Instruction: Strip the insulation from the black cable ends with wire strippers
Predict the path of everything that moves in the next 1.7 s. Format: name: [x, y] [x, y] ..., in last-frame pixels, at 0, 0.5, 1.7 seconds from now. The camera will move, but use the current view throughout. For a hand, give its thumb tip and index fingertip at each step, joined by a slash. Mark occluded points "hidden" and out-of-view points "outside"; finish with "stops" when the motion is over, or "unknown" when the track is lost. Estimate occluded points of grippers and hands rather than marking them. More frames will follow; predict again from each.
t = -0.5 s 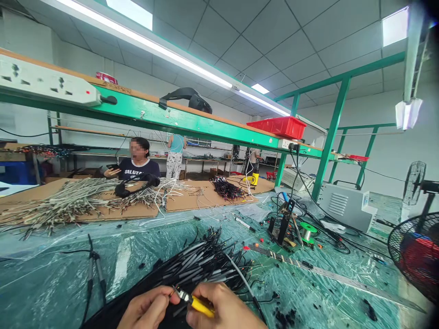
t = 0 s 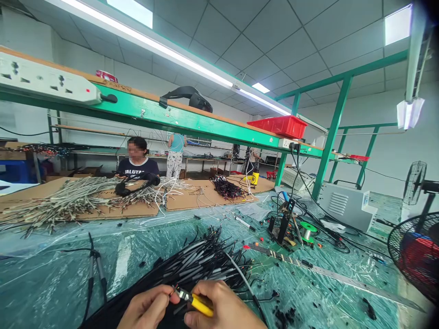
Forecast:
yellow-handled wire strippers: [195, 302] [210, 277] [193, 295]
black cable with grey sleeve: [174, 291] [190, 290] [184, 307]
right hand: [189, 325]/[194, 313] [195, 280]/[197, 280] [182, 319]/[186, 306]

